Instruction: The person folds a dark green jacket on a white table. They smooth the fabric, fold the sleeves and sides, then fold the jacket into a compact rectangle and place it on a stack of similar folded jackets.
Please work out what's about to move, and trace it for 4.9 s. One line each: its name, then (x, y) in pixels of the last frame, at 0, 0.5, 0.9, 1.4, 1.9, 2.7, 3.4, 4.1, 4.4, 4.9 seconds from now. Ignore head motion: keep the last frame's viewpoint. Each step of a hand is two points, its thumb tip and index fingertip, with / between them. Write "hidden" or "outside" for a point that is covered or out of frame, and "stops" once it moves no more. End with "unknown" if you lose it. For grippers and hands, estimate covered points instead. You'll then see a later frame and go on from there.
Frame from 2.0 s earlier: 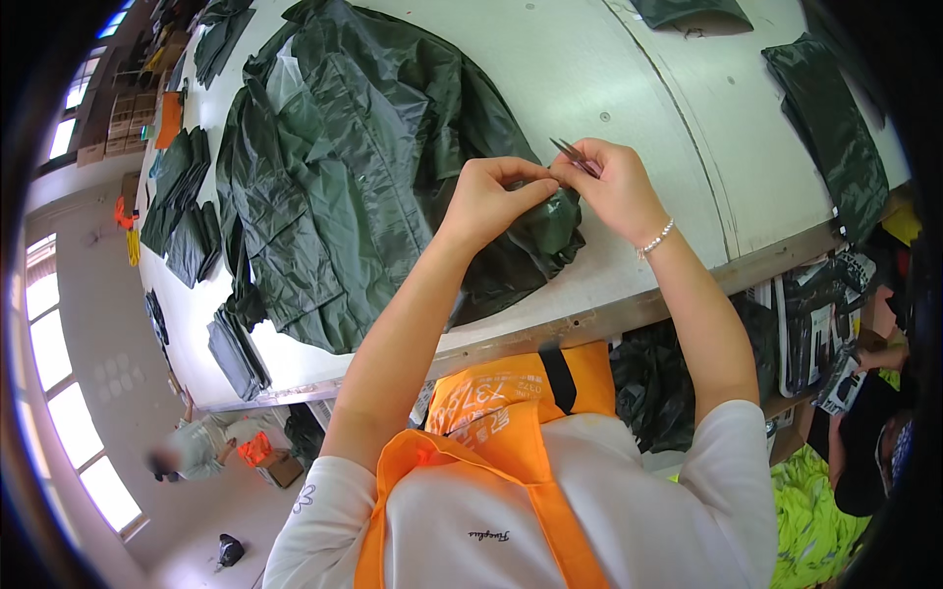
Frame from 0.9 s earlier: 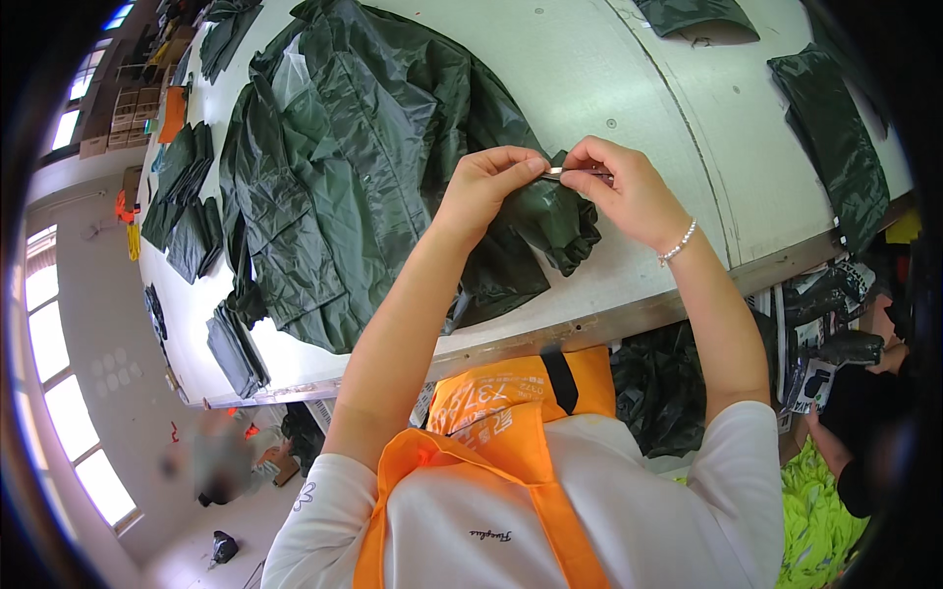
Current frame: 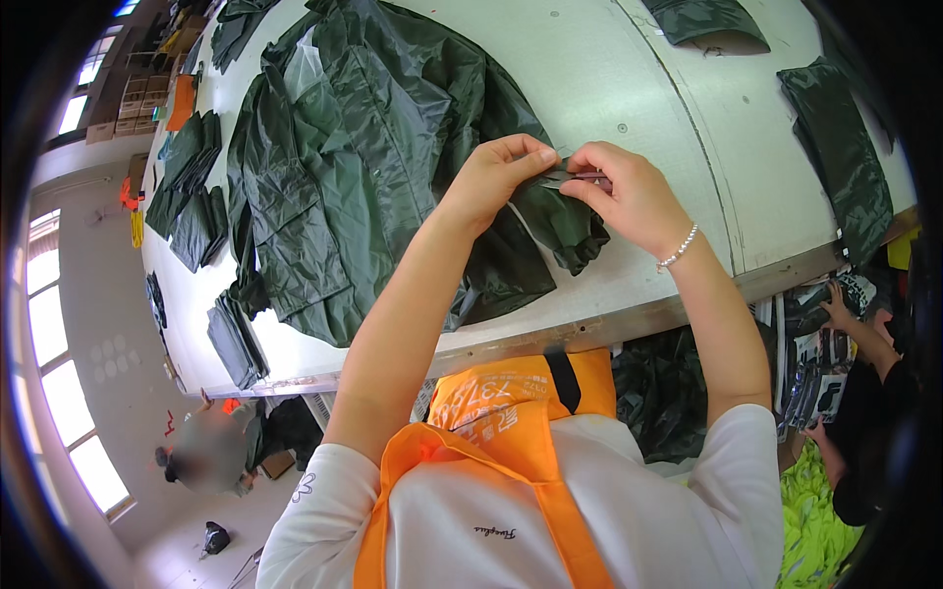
dark green rain jacket: (392, 169) (389, 172) (389, 187) (371, 184) (371, 202) (364, 250) (367, 275) (333, 279) (354, 248) (293, 260)
small metal thread snips: (578, 177) (575, 177) (600, 173) (639, 188) (636, 236) (622, 338) (631, 396) (606, 360) (471, 332) (345, 303)
left hand: (549, 153)/(554, 160) (545, 150)/(548, 155) (385, 422)/(375, 409) (573, 254)/(535, 151) (551, 237)/(535, 230) (474, 326)/(456, 343) (525, 352)/(515, 352) (532, 373)/(512, 327) (345, 328)/(317, 315) (264, 304)/(252, 310)
right hand: (567, 188)/(580, 177) (568, 188)/(576, 177) (594, 197)/(567, 146) (608, 173)/(622, 179) (608, 238)/(617, 234) (582, 337)/(603, 316) (614, 364)/(614, 380) (572, 354)/(561, 322) (415, 375)/(394, 351) (406, 255)/(411, 244)

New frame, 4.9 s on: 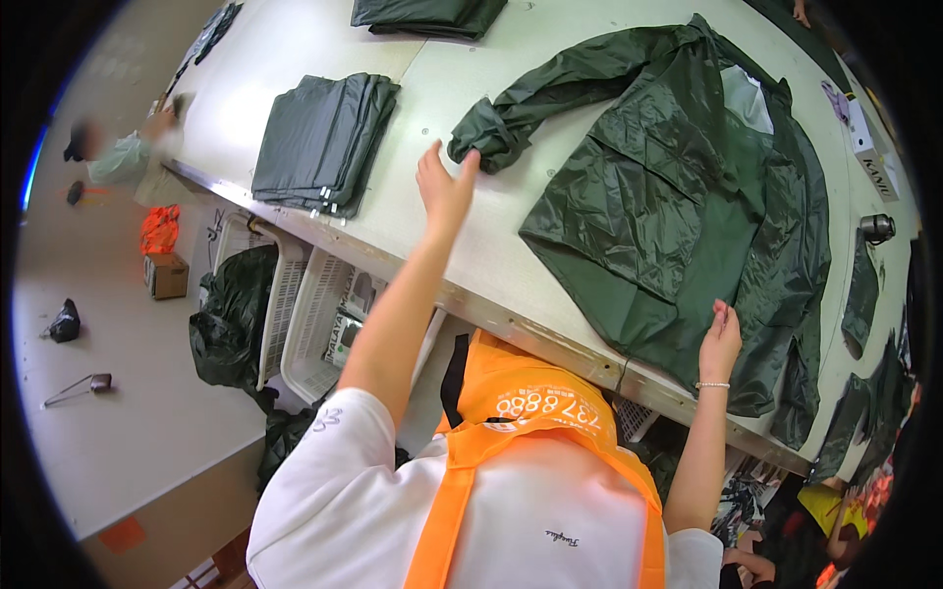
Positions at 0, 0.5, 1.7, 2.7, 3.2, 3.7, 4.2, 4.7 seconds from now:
dark green rain jacket: (685, 221) (682, 186) (679, 188) (676, 194) stops
small metal thread snips: (713, 319) (605, 212) (638, 244) (639, 247) (621, 253) (655, 220) (605, 219) (604, 217)
left hand: (474, 159)/(436, 143) (541, 244)/(537, 222) (593, 222)/(604, 205) (587, 228)/(601, 219) (581, 223)/(596, 228) (596, 203)/(597, 209) (594, 190)/(598, 198) (592, 192)/(596, 203)
right hand: (717, 311)/(716, 304) (581, 210)/(584, 207) (632, 234)/(621, 237) (615, 237)/(622, 227) (598, 247)/(602, 247) (654, 212)/(652, 217) (596, 217)/(608, 219) (594, 216)/(606, 218)

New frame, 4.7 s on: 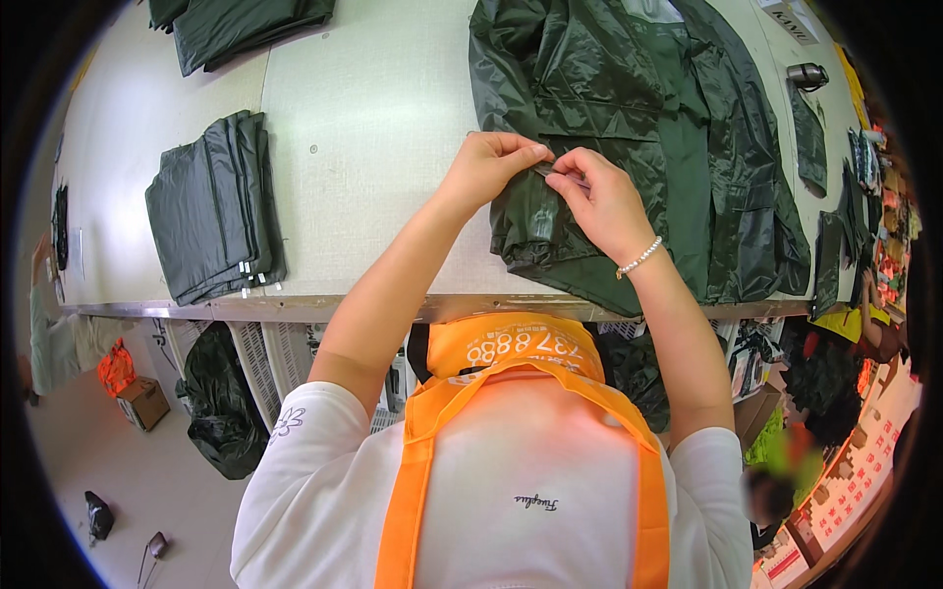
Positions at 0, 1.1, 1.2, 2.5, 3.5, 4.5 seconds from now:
small metal thread snips: (563, 175) (581, 189) (581, 193) (541, 239) (653, 292) (577, 287)
left hand: (538, 149)/(543, 157) (421, 294)/(420, 291) (415, 324)/(414, 326) (459, 136)/(457, 121) (491, 251)/(476, 270) (516, 278)/(509, 286)
right hand: (553, 178)/(565, 174) (549, 198)/(558, 188) (551, 202)/(556, 187) (530, 229)/(552, 222) (632, 279)/(639, 274) (561, 296)/(572, 277)

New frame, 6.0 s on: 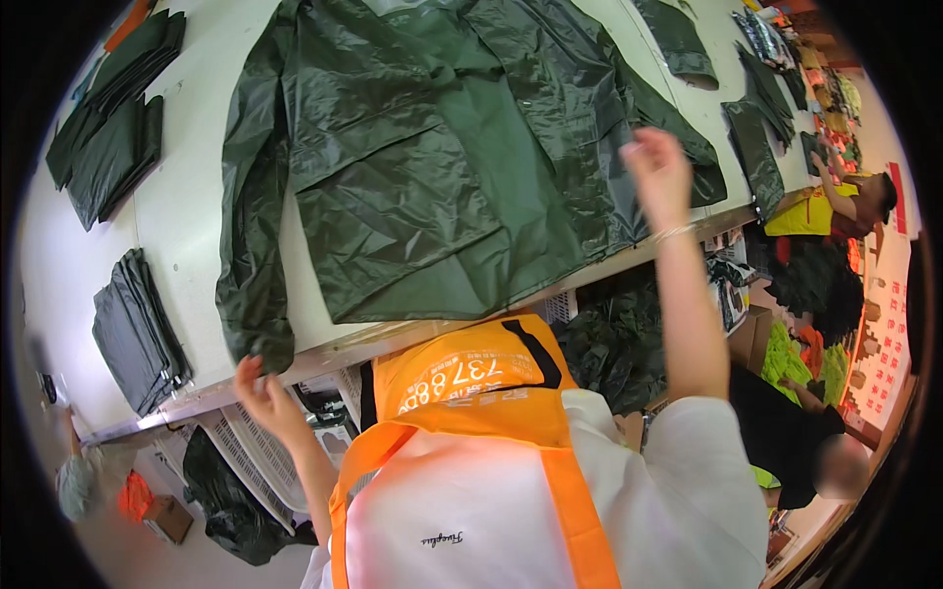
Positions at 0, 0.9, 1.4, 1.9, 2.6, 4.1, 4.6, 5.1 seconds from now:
dark green rain jacket: (464, 155) (510, 157) (518, 161) (550, 152) (522, 151) (455, 184) (462, 186) (467, 188)
small metal thread snips: hidden hidden (628, 210) (664, 215) hidden hidden (722, 146) (722, 146)
left hand: (271, 378)/(245, 361) (583, 232)/(580, 224) (609, 210)/(598, 202) (634, 204)/(645, 189) (562, 240)/(568, 228) (320, 331)/(310, 293) (504, 263)/(501, 275) (507, 260)/(509, 273)
right hand: (625, 148)/(636, 134) (642, 229)/(635, 214) (630, 215)/(628, 218) (665, 211)/(673, 204) (695, 165)/(694, 148) (680, 99)/(672, 103) (526, 253)/(523, 257) (516, 289)/(524, 274)

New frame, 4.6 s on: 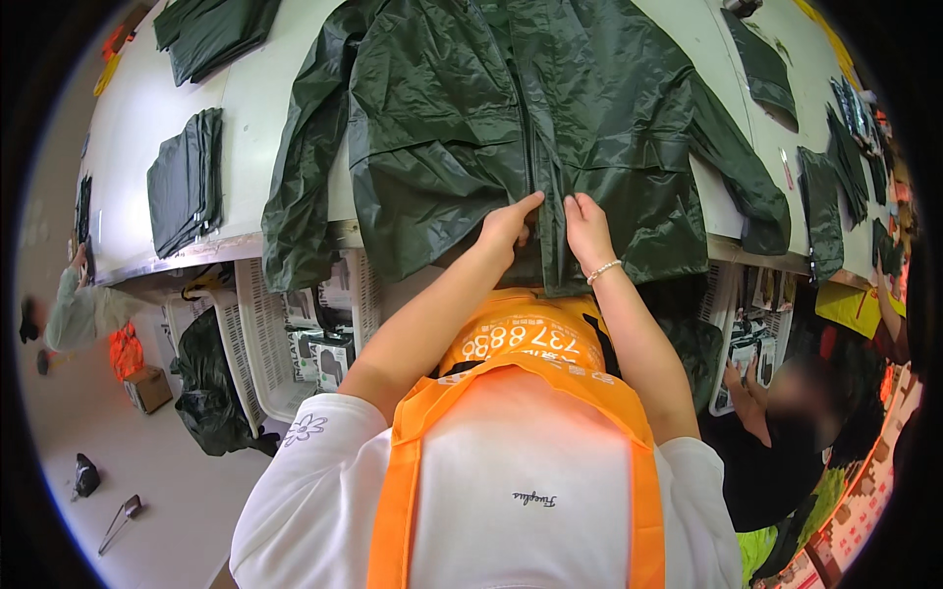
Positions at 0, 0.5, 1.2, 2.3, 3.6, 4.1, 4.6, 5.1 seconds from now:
dark green rain jacket: (523, 125) (526, 124) (532, 136) (531, 127) (530, 151) (512, 122) (496, 130) (490, 115)
left hand: (541, 196)/(535, 209) (544, 194)/(544, 209) (544, 204)/(542, 216) (551, 206)/(547, 213) (527, 220)/(520, 232) (517, 268)/(507, 273) (507, 307)/(494, 296) (528, 199)/(498, 121)
right hand: (566, 196)/(562, 203) (544, 219)/(556, 206) (557, 242)/(563, 227) (548, 217)/(555, 227) (544, 225)/(546, 230) (539, 251)/(536, 246) (526, 162)/(525, 160) (529, 165)/(533, 164)

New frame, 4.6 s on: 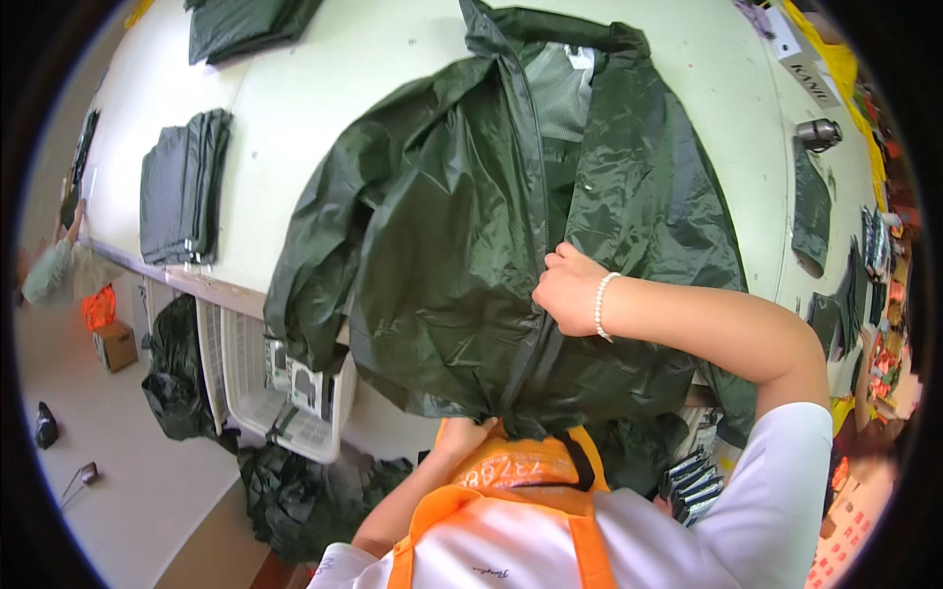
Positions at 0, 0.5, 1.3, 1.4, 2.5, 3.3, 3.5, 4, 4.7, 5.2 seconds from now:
dark green rain jacket: (538, 243) (542, 247) (546, 262) (545, 259) (570, 224) (558, 196) (567, 187) (610, 208) (576, 188) (580, 164)
small metal thread snips: (796, 323) (796, 323) (796, 323) (796, 323) (796, 323) (796, 323) (796, 323) (794, 321) (748, 157) (628, 73)
left hand: (499, 418)/(489, 400) (553, 351)/(549, 256) (558, 353)/(540, 262) (557, 352)/(539, 263) (407, 194)/(381, 198) (512, 36)/(497, 44) (526, 13)/(511, 10) (547, 60)/(542, 56) (583, 77)/(568, 72) (599, 62)/(587, 57)
right hand: (563, 311)/(562, 304) (567, 326)/(572, 327) (558, 319)/(569, 311) (554, 318)/(563, 309) (683, 177)/(685, 189) (634, 63)/(646, 83) (640, 58)/(647, 64) (785, 324)/(795, 320) (739, 180)/(736, 175) (609, 96)/(620, 96)

